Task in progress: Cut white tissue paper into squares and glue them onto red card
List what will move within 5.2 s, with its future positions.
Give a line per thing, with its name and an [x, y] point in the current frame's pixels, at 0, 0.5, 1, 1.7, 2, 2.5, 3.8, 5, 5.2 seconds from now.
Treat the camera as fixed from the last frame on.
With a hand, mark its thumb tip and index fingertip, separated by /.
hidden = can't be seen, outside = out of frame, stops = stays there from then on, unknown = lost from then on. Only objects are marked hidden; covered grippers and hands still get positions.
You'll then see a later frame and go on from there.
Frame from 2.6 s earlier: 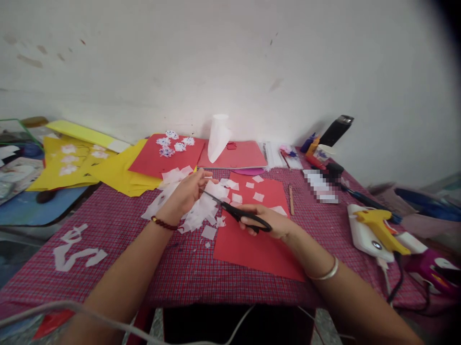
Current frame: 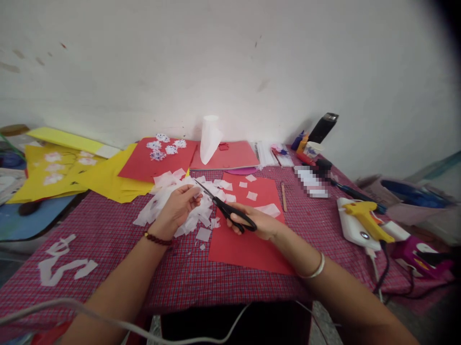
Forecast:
black-handled scissors: [225, 208] [226, 208] [230, 211] [233, 207] [229, 209] [228, 209] [317, 166] [229, 209] [228, 209]
wide white tissue strip: [269, 210] [269, 210] [269, 210] [269, 210] [269, 210] [269, 210] hidden [199, 193] [199, 195]
left hand: [204, 189]/[197, 191] [200, 188]/[193, 192] [194, 185]/[191, 190] [196, 184]/[190, 190] [202, 188]/[196, 193] [203, 190]/[198, 196] unknown
right hand: [229, 215]/[225, 216] [237, 210]/[227, 217] [240, 215]/[229, 219] [243, 212]/[237, 221] [239, 213]/[229, 220] [236, 212]/[228, 217] [319, 177]/[301, 169] [234, 219]/[223, 215] [233, 219]/[224, 217]

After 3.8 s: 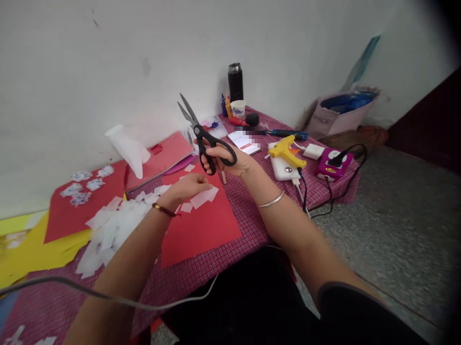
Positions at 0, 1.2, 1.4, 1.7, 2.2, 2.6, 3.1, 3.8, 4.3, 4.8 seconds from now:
black-handled scissors: [203, 139] [148, 222] [148, 222] [149, 215] [147, 219] [143, 224] stops
wide white tissue strip: hidden [113, 224] [116, 225] [111, 226] [94, 222] [109, 228] [111, 227] [105, 225] [115, 224] [99, 223]
right hand: [204, 151]/[198, 147] [145, 232]/[153, 227] [145, 233]/[154, 228] [147, 224]/[158, 221] [145, 231]/[153, 226] [143, 234]/[155, 231] [142, 230]/[155, 229] stops

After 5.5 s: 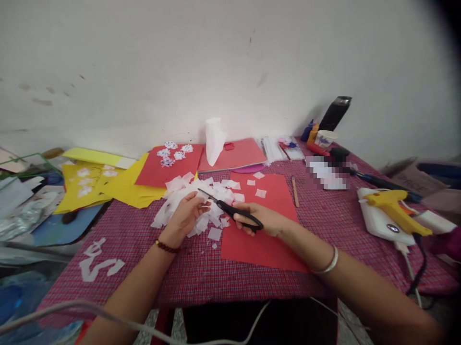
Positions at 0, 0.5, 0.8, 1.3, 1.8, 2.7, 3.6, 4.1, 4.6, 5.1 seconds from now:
black-handled scissors: [229, 210] [237, 203] [241, 201] [240, 209] [237, 209] [240, 207] [239, 210] stops
white tissue strip: hidden [178, 181] [193, 180] [203, 184] [207, 192] [201, 191] [201, 189] [204, 193] [205, 196] [205, 198]
left hand: [208, 199]/[201, 200] [173, 186]/[182, 176] [191, 179]/[190, 184] [207, 191]/[203, 193] [211, 195]/[206, 201] [204, 193]/[195, 193] [203, 192]/[194, 191] [209, 197]/[202, 200] [210, 199]/[202, 202] [208, 202]/[200, 203]
right hand: [232, 217]/[232, 219] [243, 205]/[241, 214] [249, 204]/[245, 212] [249, 219]/[237, 217] [243, 216]/[234, 216] [247, 214]/[242, 216] [248, 216]/[240, 219] [245, 215]/[235, 216] stops

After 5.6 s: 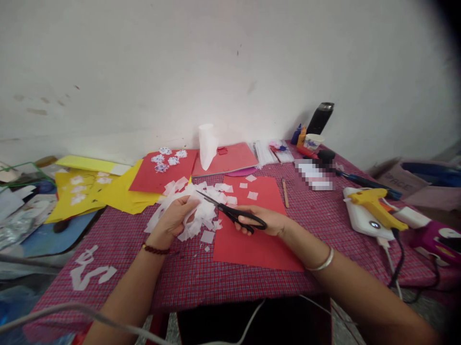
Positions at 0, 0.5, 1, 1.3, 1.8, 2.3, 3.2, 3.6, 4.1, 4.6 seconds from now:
black-handled scissors: [230, 213] [229, 212] [228, 214] [231, 211] [238, 202] [231, 213] [229, 217] [233, 208] [228, 214] [228, 215]
white tissue strip: [196, 199] [195, 198] [198, 198] [198, 198] [193, 196] [192, 196] [202, 197] [203, 203] [197, 202] [207, 199]
left hand: [204, 201]/[194, 208] [199, 201]/[197, 192] [202, 205]/[198, 183] [202, 203]/[198, 186] [193, 200]/[188, 197] [197, 199]/[192, 187] [203, 202]/[198, 190] [204, 205]/[198, 208] [199, 198]/[194, 203] [208, 202]/[203, 206]
right hand: [237, 219]/[227, 217] [234, 222]/[226, 217] [233, 222]/[226, 221] [233, 217]/[228, 217] [245, 197]/[236, 211] [236, 222]/[227, 217] [229, 230]/[225, 222] [232, 217]/[232, 216] [234, 226]/[226, 219] [229, 227]/[226, 220]

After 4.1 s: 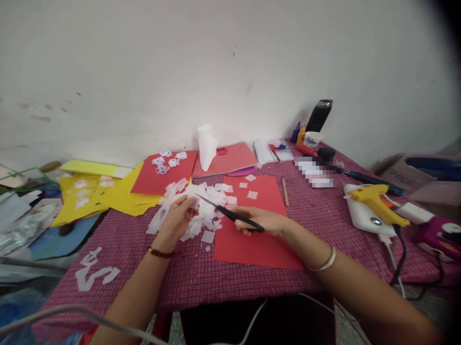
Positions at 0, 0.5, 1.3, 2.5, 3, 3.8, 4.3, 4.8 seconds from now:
black-handled scissors: [228, 214] [228, 214] [250, 186] [257, 190] [256, 191] [248, 202] stops
white tissue strip: [197, 202] [206, 200] hidden hidden hidden hidden hidden hidden
white tissue strip: hidden hidden hidden hidden hidden hidden [168, 187] [155, 186]
left hand: [198, 198]/[194, 204] [207, 202]/[203, 207] [191, 185]/[188, 182] unknown
right hand: [233, 225]/[225, 218] [228, 226]/[226, 219] [263, 185]/[245, 195] [271, 197]/[257, 199] [266, 199]/[255, 199] [249, 210]/[243, 204] [249, 208]/[244, 202] [248, 210]/[241, 206]

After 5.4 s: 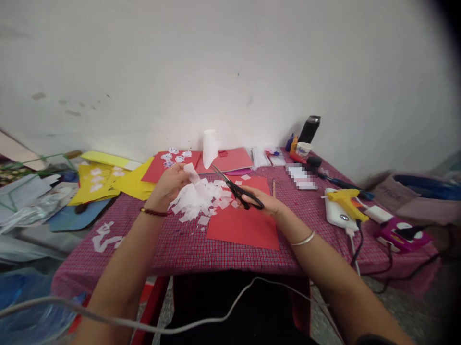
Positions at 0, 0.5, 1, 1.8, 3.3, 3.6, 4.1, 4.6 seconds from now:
black-handled scissors: [236, 190] [229, 200] [218, 201] [226, 198] [225, 197] [222, 200] [223, 199] [228, 197]
white tissue strip: [192, 172] [197, 183] [192, 187] [196, 185] [196, 185] [195, 186] [201, 191] [201, 194]
left hand: [197, 175]/[191, 171] [197, 177]/[195, 173] [196, 180]/[195, 180] [200, 184]/[195, 187] [198, 187]/[193, 187] [199, 185]/[194, 186] [207, 191]/[202, 192] [204, 194]/[198, 194]
right hand: [241, 199]/[234, 197] [232, 209]/[227, 206] [222, 203]/[220, 208] [230, 201]/[226, 205] [226, 200]/[225, 205] [226, 203]/[223, 208] [226, 202]/[224, 207] [226, 197]/[228, 201]

